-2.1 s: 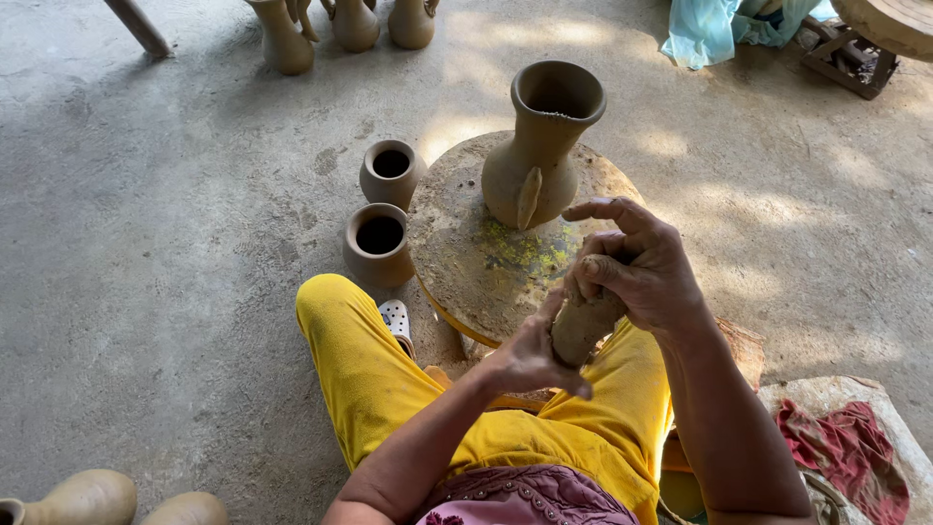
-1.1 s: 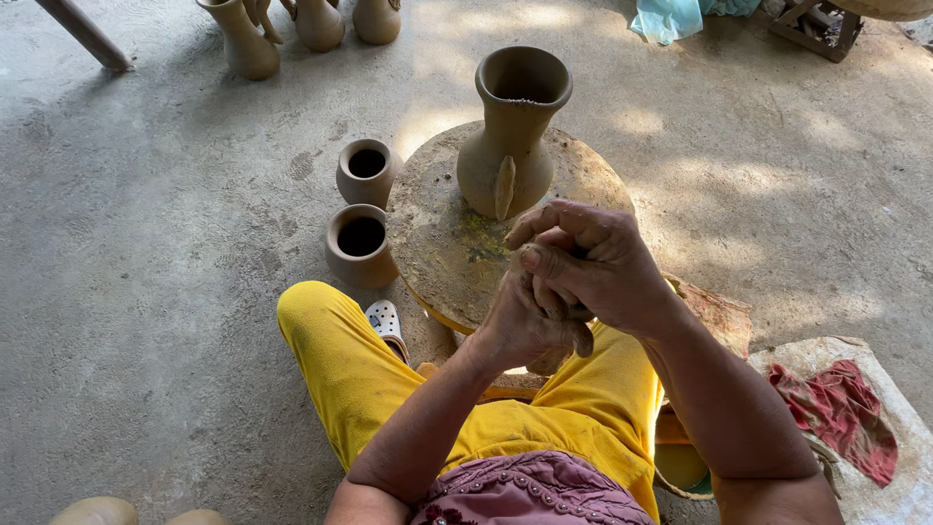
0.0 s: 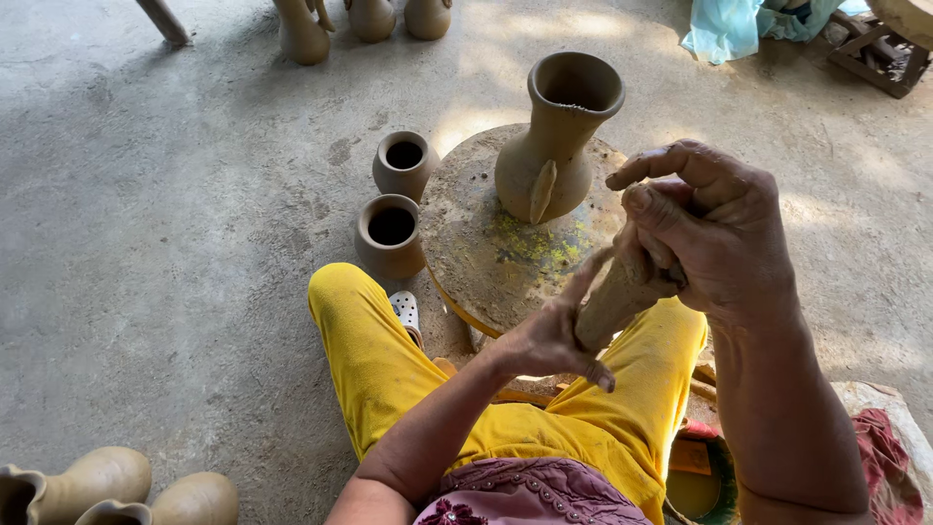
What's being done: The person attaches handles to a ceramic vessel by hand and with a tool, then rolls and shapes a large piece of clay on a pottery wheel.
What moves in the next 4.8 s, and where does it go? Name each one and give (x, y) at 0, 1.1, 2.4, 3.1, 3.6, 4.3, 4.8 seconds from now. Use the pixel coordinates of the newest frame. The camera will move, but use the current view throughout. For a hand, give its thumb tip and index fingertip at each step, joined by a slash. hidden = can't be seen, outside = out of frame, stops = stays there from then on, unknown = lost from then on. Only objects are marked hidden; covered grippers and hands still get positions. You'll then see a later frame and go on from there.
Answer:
thick clay coil handle: (624, 284) (642, 276) (626, 155) (600, 190) (614, 170) (624, 167) (611, 180)
left hand: (617, 382)/(605, 258) (614, 339)/(613, 289) (621, 230)/(563, 148) (639, 196)/(611, 115) (636, 234)/(609, 132) (623, 246)/(581, 142) (612, 264)/(596, 208)
right hand: (634, 191)/(619, 179) (640, 245)/(673, 216) (634, 71)/(638, 68) (577, 112)/(571, 98) (614, 78)/(601, 65) (637, 61)/(624, 47) (683, 80)/(677, 2)

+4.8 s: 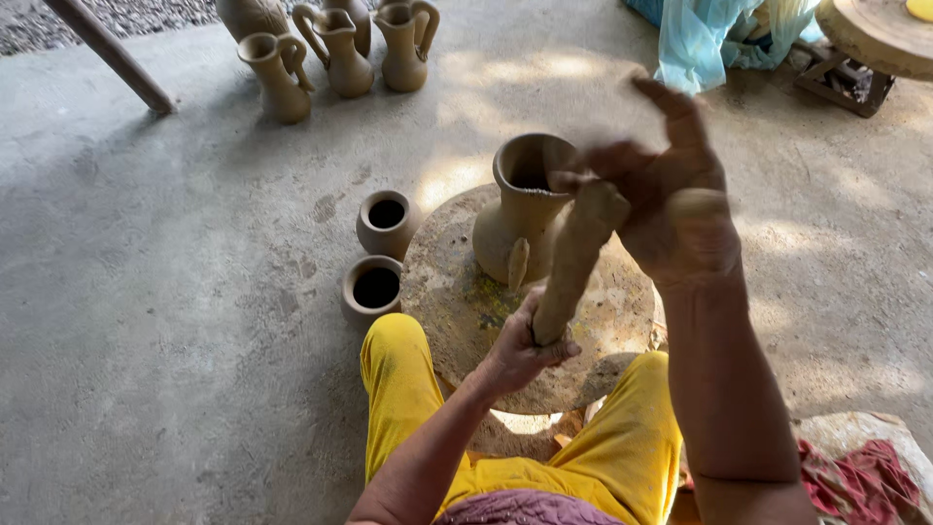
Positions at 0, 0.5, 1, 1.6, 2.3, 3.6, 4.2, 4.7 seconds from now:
thick clay coil handle: (574, 260) (559, 275) (577, 269) (596, 230) (559, 116) (556, 123) (560, 137) (558, 142)
left hand: (581, 350)/(564, 285) (557, 356)/(545, 313) (555, 352)/(539, 301) (566, 318)/(546, 249) (541, 211)/(539, 162) (549, 202)/(548, 156) (550, 210)/(550, 169) (551, 214)/(548, 173)
right hand: (614, 207)/(603, 128) (546, 265)/(554, 223) (589, 218)/(594, 186) (628, 164)/(622, 144) (549, 34)/(558, 31) (543, 66)/(550, 52) (552, 89)/(558, 72) (548, 94)/(554, 77)

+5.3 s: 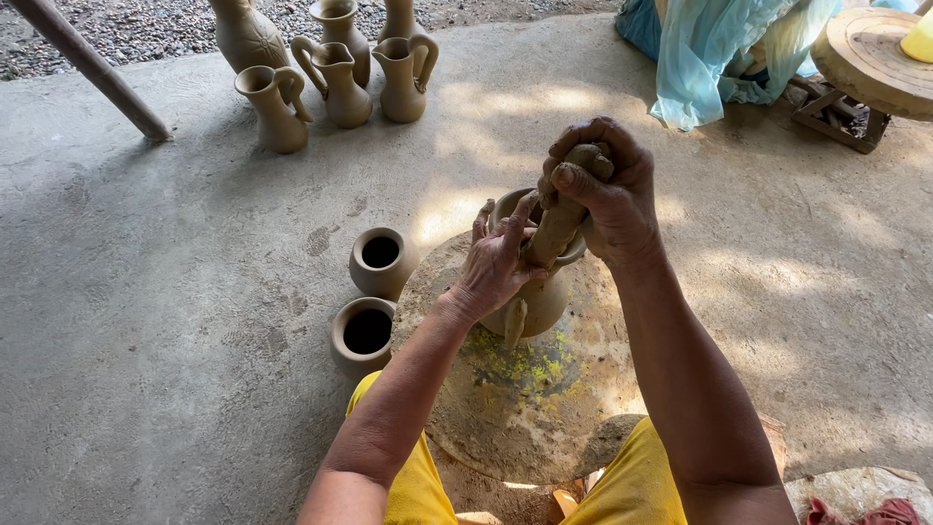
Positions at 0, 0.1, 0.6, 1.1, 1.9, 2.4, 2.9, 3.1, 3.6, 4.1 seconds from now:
thick clay coil handle: (564, 213) (565, 212) (563, 214) (564, 217) (589, 251) (586, 293) (620, 301) (637, 299) (659, 283) (671, 277)
left hand: (548, 279)/(528, 195) (550, 277)/(525, 194) (557, 271)/(524, 200) (543, 276)/(520, 202) (572, 284)/(529, 214) (520, 515)/(512, 441) (541, 442)/(546, 419) (570, 308)/(539, 252) (618, 301)/(628, 209) (651, 303)/(659, 207)
right hand: (557, 173)/(564, 151) (559, 172)/(566, 150) (559, 175)/(565, 152) (563, 181)/(568, 154) (567, 259)/(600, 231) (578, 326)/(617, 293) (665, 348)/(680, 322) (667, 349)/(699, 317) (707, 314)/(731, 284) (723, 304)/(745, 274)

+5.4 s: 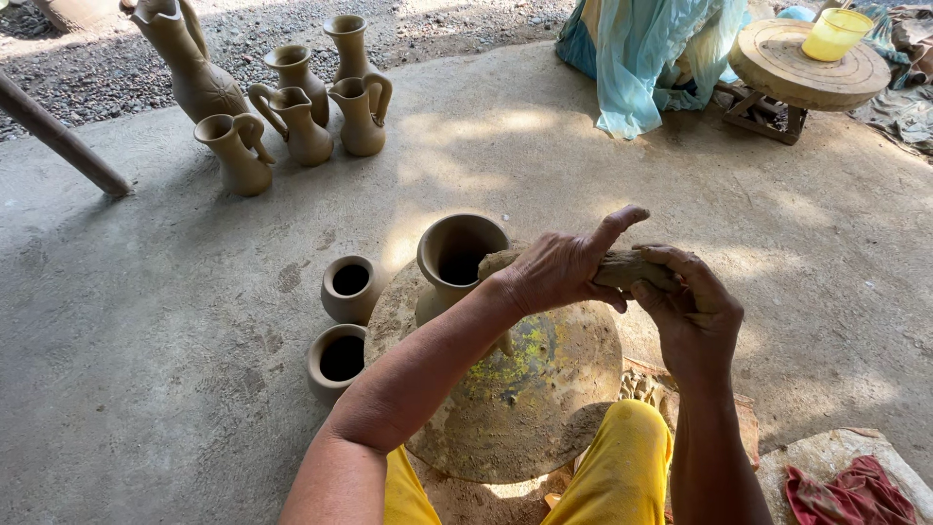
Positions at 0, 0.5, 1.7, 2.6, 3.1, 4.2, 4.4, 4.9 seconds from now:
thick clay coil handle: (590, 268) (626, 264) (588, 263) (559, 282) (569, 269) (537, 276) (539, 276) (547, 275)
left hand: (632, 315)/(642, 202) (638, 319)/(686, 203) (603, 289)/(588, 256) (564, 317)/(575, 253) (564, 285)/(567, 230) (463, 302)/(461, 280) (470, 343)/(469, 328) (524, 328)/(505, 294)
right hand: (636, 286)/(649, 253) (642, 288)/(650, 252) (611, 289)/(616, 238) (714, 370)/(693, 380) (597, 298)/(623, 249) (519, 320)/(527, 302) (518, 321)/(525, 304) (534, 311)/(559, 287)

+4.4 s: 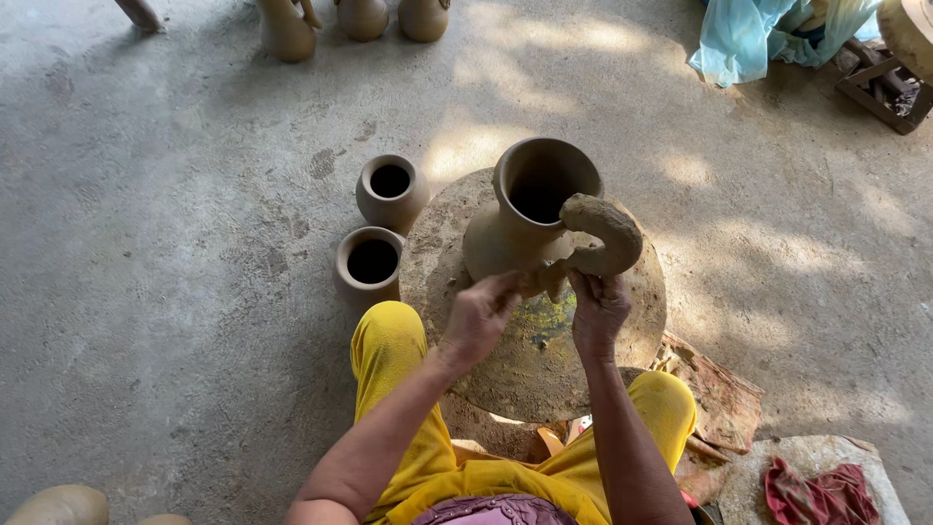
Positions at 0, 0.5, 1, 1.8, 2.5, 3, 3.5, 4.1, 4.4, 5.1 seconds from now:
thick clay coil handle: (612, 233) (605, 231) (599, 227) (597, 226) (592, 228) (606, 234) (607, 236) (612, 232) (614, 228) (624, 230)
left hand: (520, 288)/(523, 273) (581, 285)/(570, 244) (591, 277)/(588, 246) (584, 278)/(583, 249) (565, 292)/(554, 248) (547, 309)/(543, 256) (586, 286)/(560, 255) (572, 293)/(557, 253) (567, 283)/(567, 263) (552, 297)/(549, 254)
right hand: (573, 275)/(587, 259) (598, 270)/(634, 251) (598, 273)/(647, 248) (584, 274)/(620, 251) (586, 290)/(637, 253) (597, 290)/(636, 254) (606, 288)/(632, 249) (606, 286)/(636, 247) (605, 284)/(636, 246) (599, 294)/(642, 257)

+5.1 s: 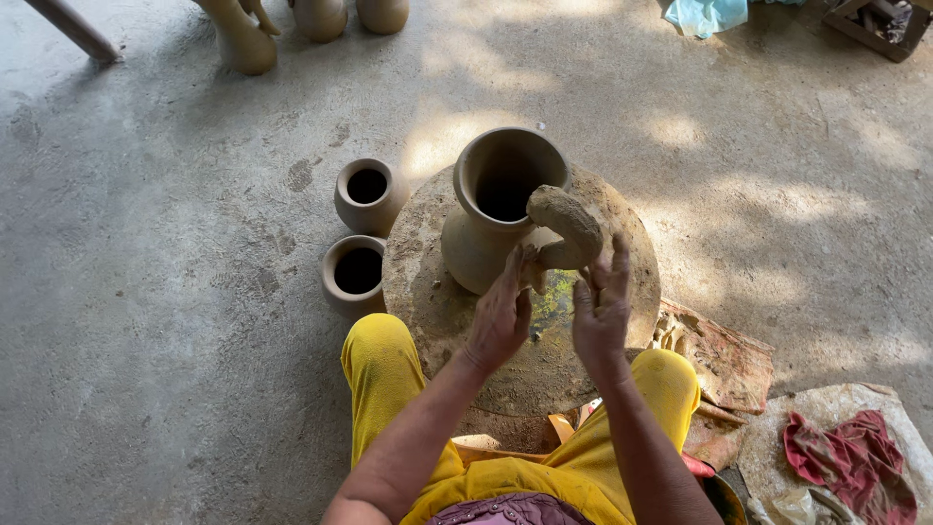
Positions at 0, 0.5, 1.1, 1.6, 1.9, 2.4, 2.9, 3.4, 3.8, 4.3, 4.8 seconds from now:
thick clay coil handle: (576, 227) (589, 234) (599, 235) (581, 231) (579, 243) (549, 290) (549, 290) (549, 290) (549, 290) (553, 240) (537, 217)
left hand: (533, 290)/(523, 247) (531, 313)/(517, 253) (532, 284)/(521, 241) (549, 285)/(519, 243) (546, 292)/(523, 256) (457, 290)/(443, 275) (462, 324)/(444, 308) (443, 273)/(435, 248) (476, 285)/(452, 242) (530, 244)/(491, 192) (495, 218)/(502, 196)
right hand: (580, 281)/(619, 238) (550, 306)/(592, 265) (555, 315)/(588, 271) (573, 317)/(595, 280) (562, 314)/(581, 275) (625, 255)/(636, 217) (647, 264)/(643, 244) (621, 297)/(619, 280) (593, 311)/(589, 296) (550, 319)/(543, 300) (528, 297)/(531, 263)

